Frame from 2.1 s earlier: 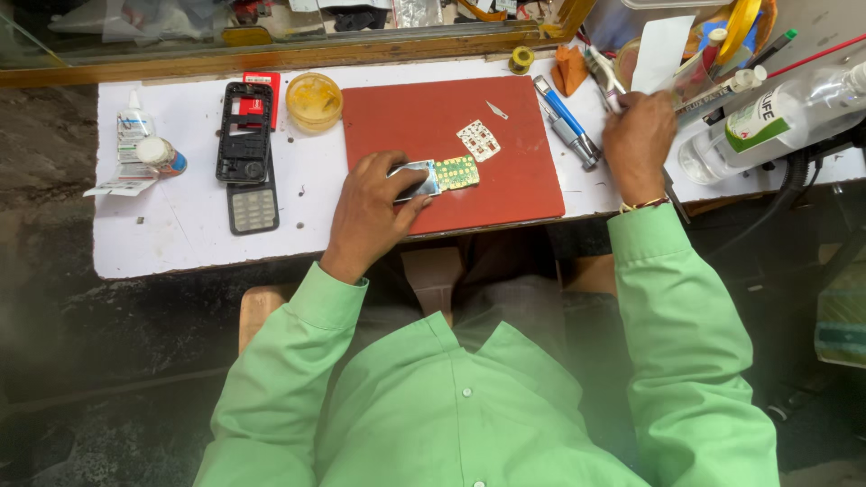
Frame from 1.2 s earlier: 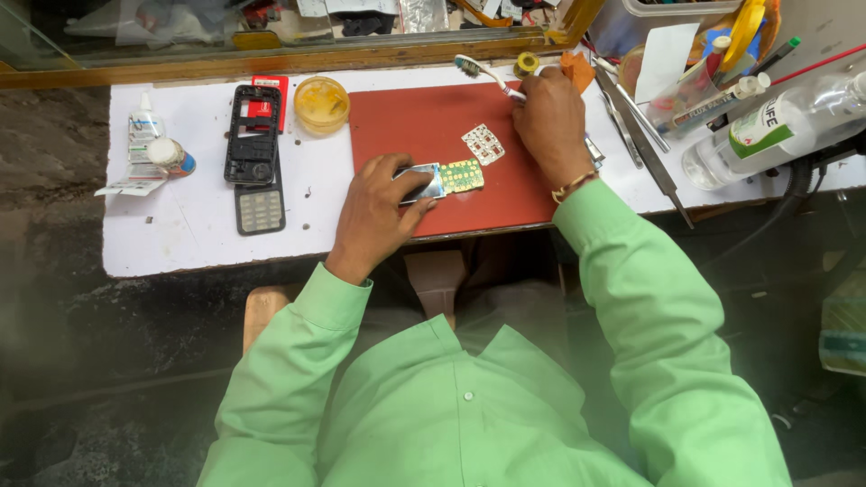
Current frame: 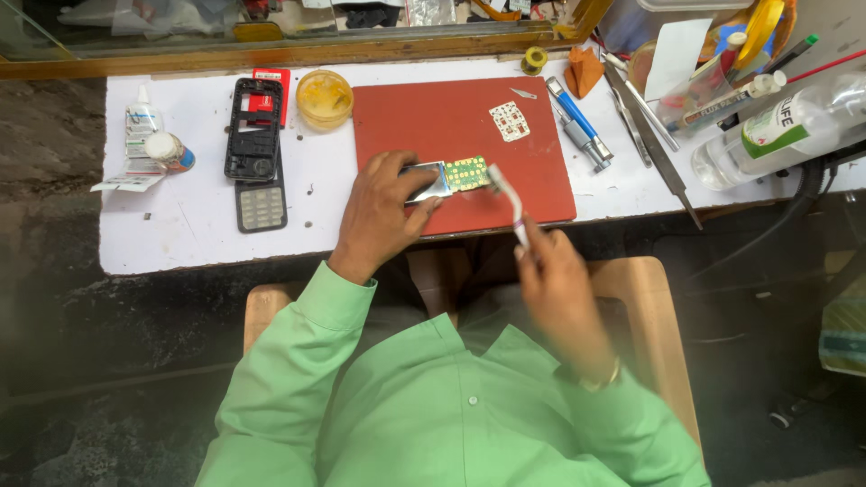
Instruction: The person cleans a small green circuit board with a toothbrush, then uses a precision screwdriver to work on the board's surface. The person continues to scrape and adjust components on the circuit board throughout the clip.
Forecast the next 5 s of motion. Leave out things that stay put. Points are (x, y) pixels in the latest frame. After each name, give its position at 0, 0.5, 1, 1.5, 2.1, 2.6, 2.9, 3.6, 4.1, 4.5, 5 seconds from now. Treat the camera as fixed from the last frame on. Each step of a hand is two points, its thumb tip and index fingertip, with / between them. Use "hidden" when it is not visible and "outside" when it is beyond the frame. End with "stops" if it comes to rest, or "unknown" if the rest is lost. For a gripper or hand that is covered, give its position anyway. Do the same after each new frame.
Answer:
white and purple toothbrush: (520, 225) (471, 217) (436, 232) (481, 224) (471, 213) (473, 220) (470, 199) (487, 226) (501, 225) (501, 213) (476, 217)
left hand: (436, 201)/(431, 177) (436, 203)/(426, 153) (420, 205)/(409, 131) (429, 202)/(424, 143) (426, 201)/(432, 173) stops
right hand: (522, 251)/(524, 215) (477, 249)/(477, 215) (465, 257)/(453, 217) (503, 257)/(496, 213) (488, 255)/(485, 209) (488, 263)/(486, 220) (487, 240)/(486, 199) (499, 269)/(501, 223) (514, 269)/(513, 224) (512, 251)/(510, 209) (490, 257)/(492, 212)

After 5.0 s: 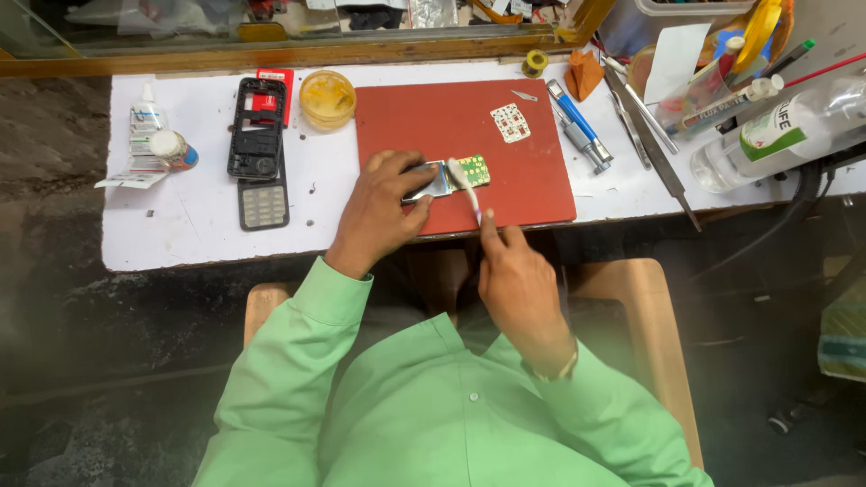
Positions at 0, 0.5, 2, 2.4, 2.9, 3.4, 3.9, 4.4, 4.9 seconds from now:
white and purple toothbrush: (478, 215) (480, 222) (560, 119) (563, 133) stops
grey precision screwdriver: (579, 139) (579, 139) (581, 143) (595, 149) (558, 194) (508, 206) (492, 198) stops
left hand: (425, 201)/(431, 172) (425, 201)/(433, 171) (446, 200)/(437, 155) (443, 200)/(439, 155) (444, 200)/(439, 149) (442, 201)/(440, 154) stops
right hand: (490, 257)/(492, 213) (493, 268)/(489, 222) (569, 150)/(581, 140) (586, 138)/(596, 132) (542, 189)/(549, 178) (491, 198)/(495, 178) (474, 191)/(478, 171) stops

